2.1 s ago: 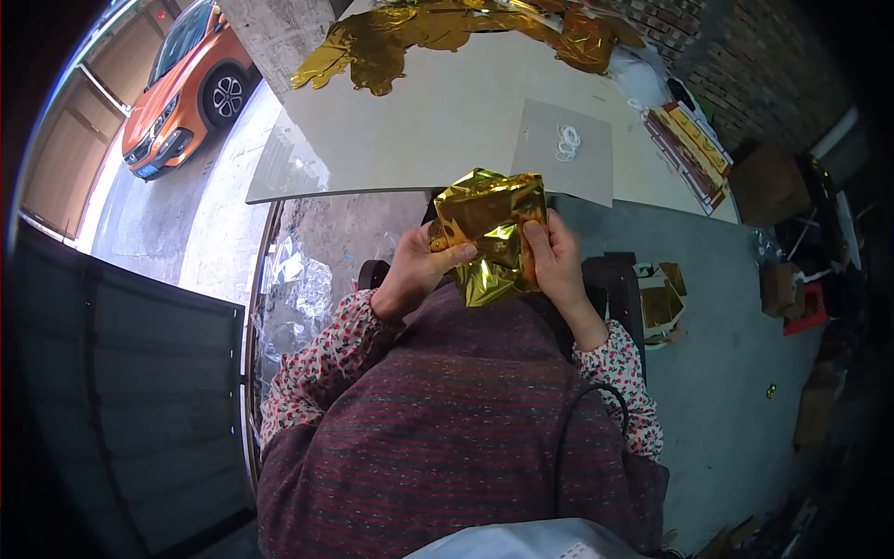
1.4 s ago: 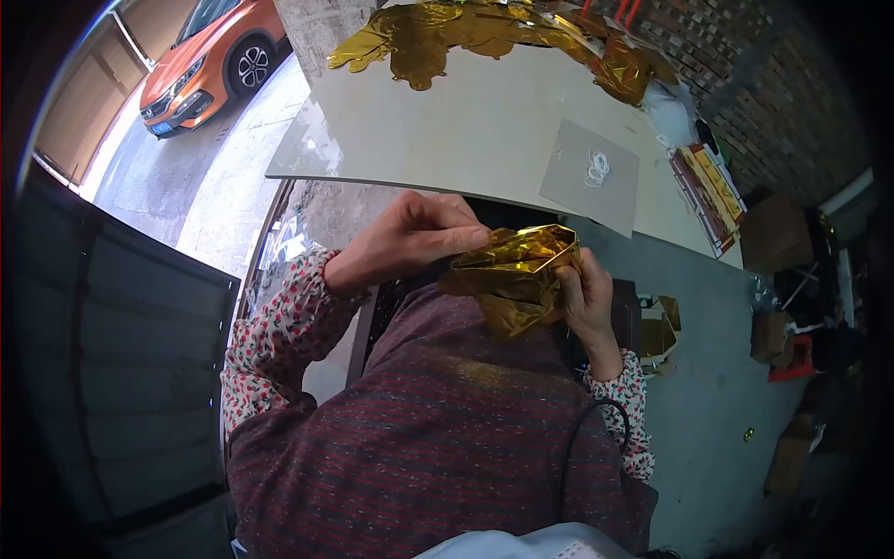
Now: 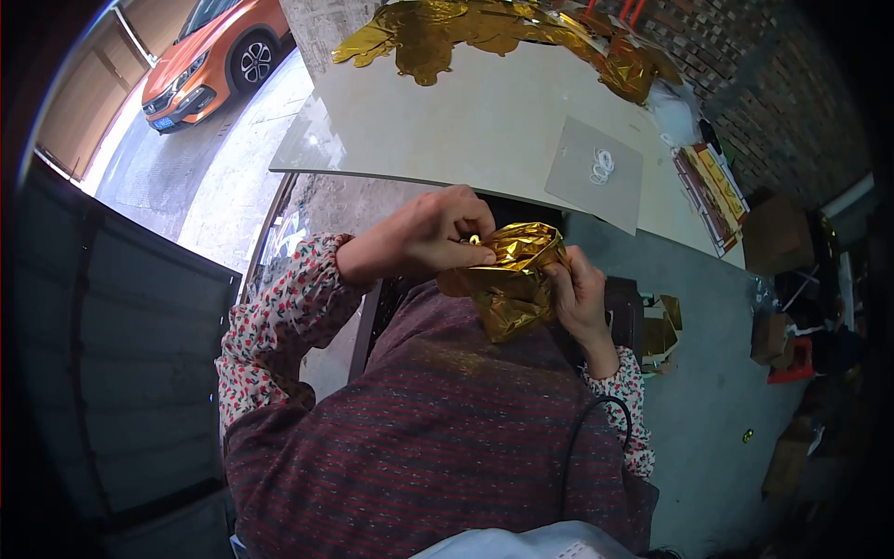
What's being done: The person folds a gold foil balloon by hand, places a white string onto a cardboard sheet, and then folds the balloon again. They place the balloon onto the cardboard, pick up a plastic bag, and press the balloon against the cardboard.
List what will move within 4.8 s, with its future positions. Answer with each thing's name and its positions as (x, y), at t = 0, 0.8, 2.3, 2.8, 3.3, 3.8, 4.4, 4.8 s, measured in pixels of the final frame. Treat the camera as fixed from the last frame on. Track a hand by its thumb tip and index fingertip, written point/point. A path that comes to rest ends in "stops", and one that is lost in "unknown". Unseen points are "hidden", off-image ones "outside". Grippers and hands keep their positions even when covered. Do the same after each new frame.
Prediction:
gold foil balloon: (510, 277) (510, 281) (508, 289) (515, 278) (559, 260) (562, 270) (541, 246) (544, 230)
left hand: (493, 256)/(482, 234) (497, 259)/(502, 252) (536, 237)/(504, 233) (527, 197)/(508, 239) (518, 247)/(539, 206) (528, 261)/(540, 260) (531, 237)/(527, 203) (532, 235)/(527, 209)
right hand: (545, 262)/(545, 263) (542, 256)/(546, 268) (535, 252)/(522, 260) (547, 244)/(531, 248) (575, 230)/(549, 228) (568, 236)/(539, 234) (566, 232)/(540, 230) (570, 228)/(548, 222)

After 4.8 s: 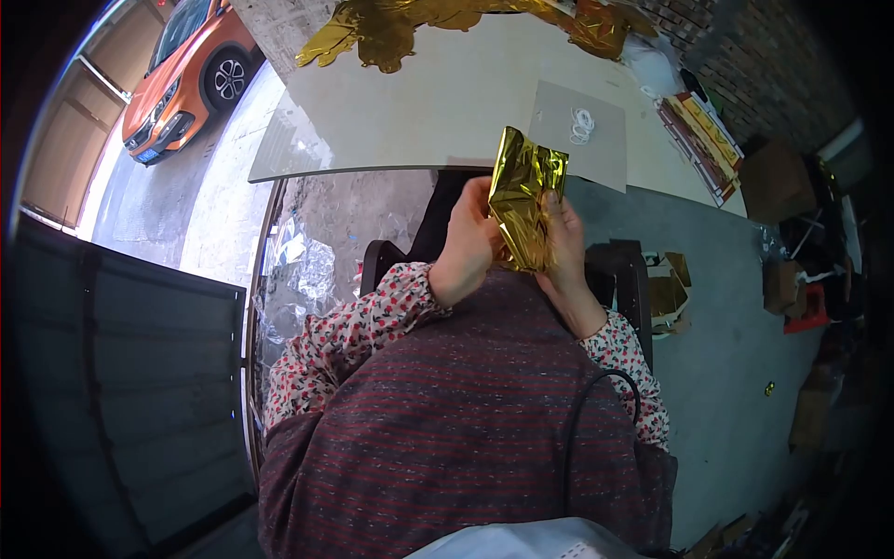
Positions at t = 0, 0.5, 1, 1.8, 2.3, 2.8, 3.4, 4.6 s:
gold foil balloon: (525, 198) (535, 199) (563, 158) (584, 125) (586, 125) (590, 124) (582, 126) (581, 125)
left hand: (512, 206)/(504, 180) (508, 192)/(520, 194) (547, 134)/(543, 119) (580, 137)/(588, 94) (573, 159)/(585, 103) (577, 158)/(589, 104) (549, 140)/(563, 89) (551, 153)/(572, 139)
right hand: (552, 193)/(528, 190) (563, 192)/(540, 188) (590, 150)/(577, 158) (600, 119)/(605, 129) (606, 119)/(616, 130) (609, 125)/(618, 117) (579, 141)/(597, 112) (581, 135)/(597, 108)

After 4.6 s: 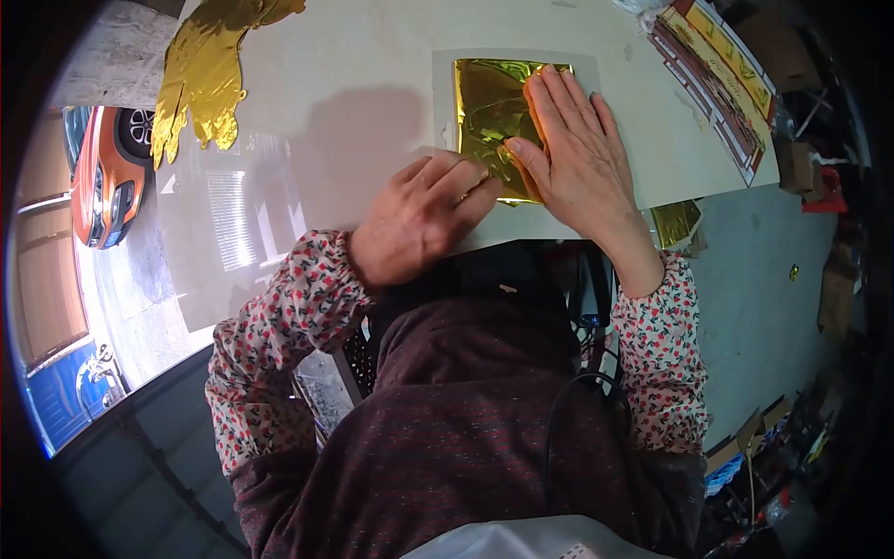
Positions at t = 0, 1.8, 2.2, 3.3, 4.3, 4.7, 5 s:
left hand: (466, 219)/(497, 182) (495, 271)/(475, 197) (483, 294)/(468, 214) (432, 213)/(466, 190) (489, 165)/(479, 147) (468, 189)/(472, 171) (454, 178)/(459, 162)

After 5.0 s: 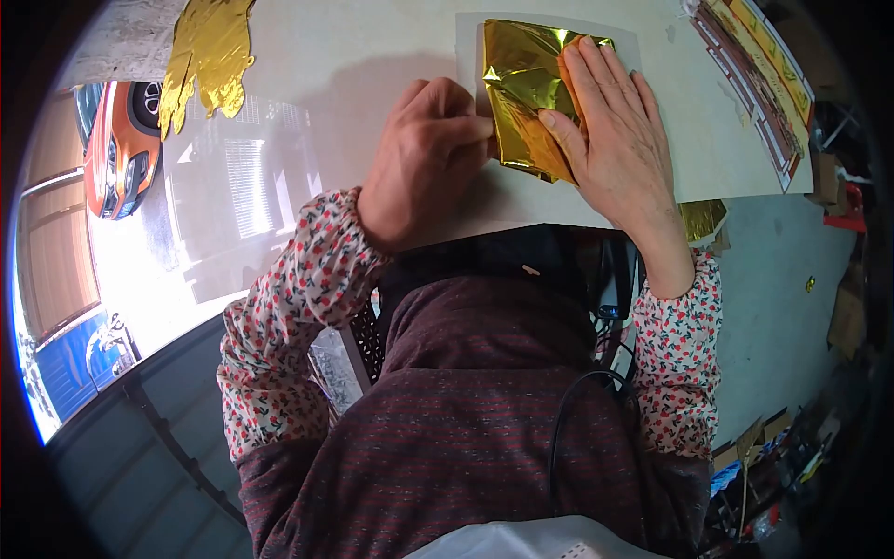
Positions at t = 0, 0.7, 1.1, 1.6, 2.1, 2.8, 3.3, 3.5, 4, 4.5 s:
gold foil balloon: (545, 98) (548, 108) (539, 108) (546, 108) (544, 110) (557, 112) (558, 111) (557, 111) (565, 109) (566, 110)
left hand: (481, 149)/(488, 132) (478, 166)/(508, 137) (507, 158)/(545, 47) (502, 168)/(544, 43) (531, 170)/(569, 40) (533, 170)/(564, 43) (538, 165)/(561, 43) unknown

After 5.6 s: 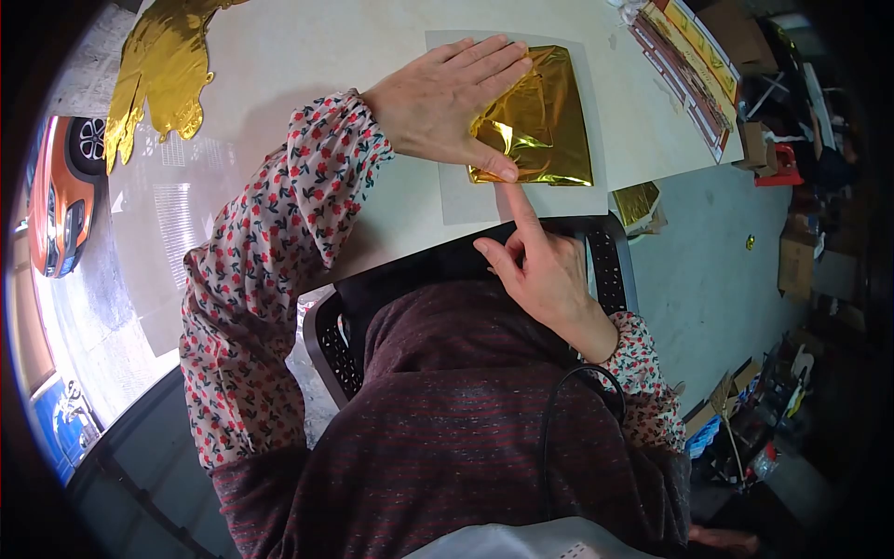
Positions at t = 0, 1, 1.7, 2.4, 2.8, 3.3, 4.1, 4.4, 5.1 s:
right hand: (481, 248)/(510, 176) (482, 244)/(491, 178) (481, 241)/(482, 178) (493, 236)/(485, 183) (489, 235)/(485, 181) (493, 237)/(471, 191) (529, 209)/(561, 133) (483, 124)/(535, 47) (491, 137)/(545, 56)

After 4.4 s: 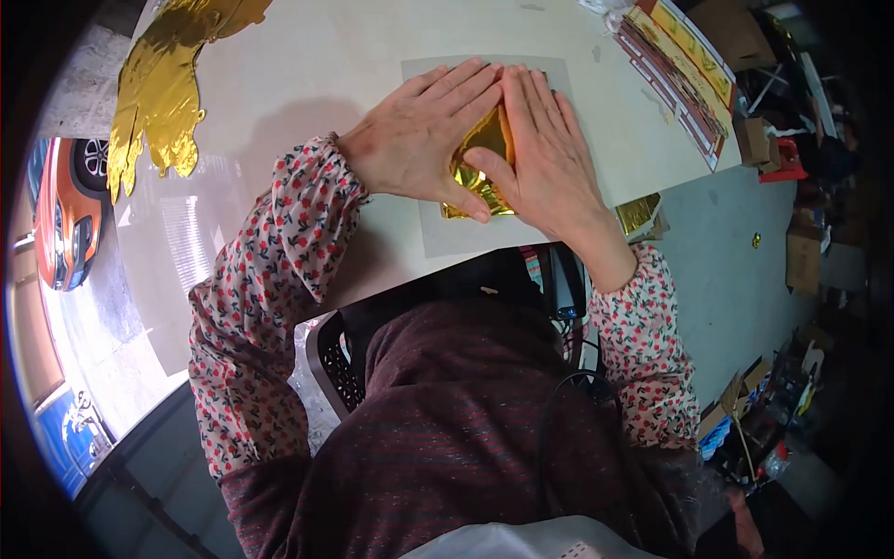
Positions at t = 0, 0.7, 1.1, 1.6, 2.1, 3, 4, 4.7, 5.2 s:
gold foil balloon: (496, 144) (505, 139) (495, 138) (502, 135) (503, 135) (503, 137) (525, 130) (525, 133) (518, 128)
left hand: (482, 211)/(502, 80) (453, 205)/(444, 69) (461, 214)/(452, 85) (458, 251)/(469, 143) (437, 296)/(454, 206) (477, 68)/(494, 31) outside outside outside
right hand: (466, 154)/(515, 71) (476, 165)/(527, 78) (467, 166)/(520, 76) (474, 163)/(523, 74) (477, 161)/(524, 75) (476, 161)/(527, 72) (492, 156)/(532, 79) (493, 163)/(527, 86) (494, 155)/(530, 79)

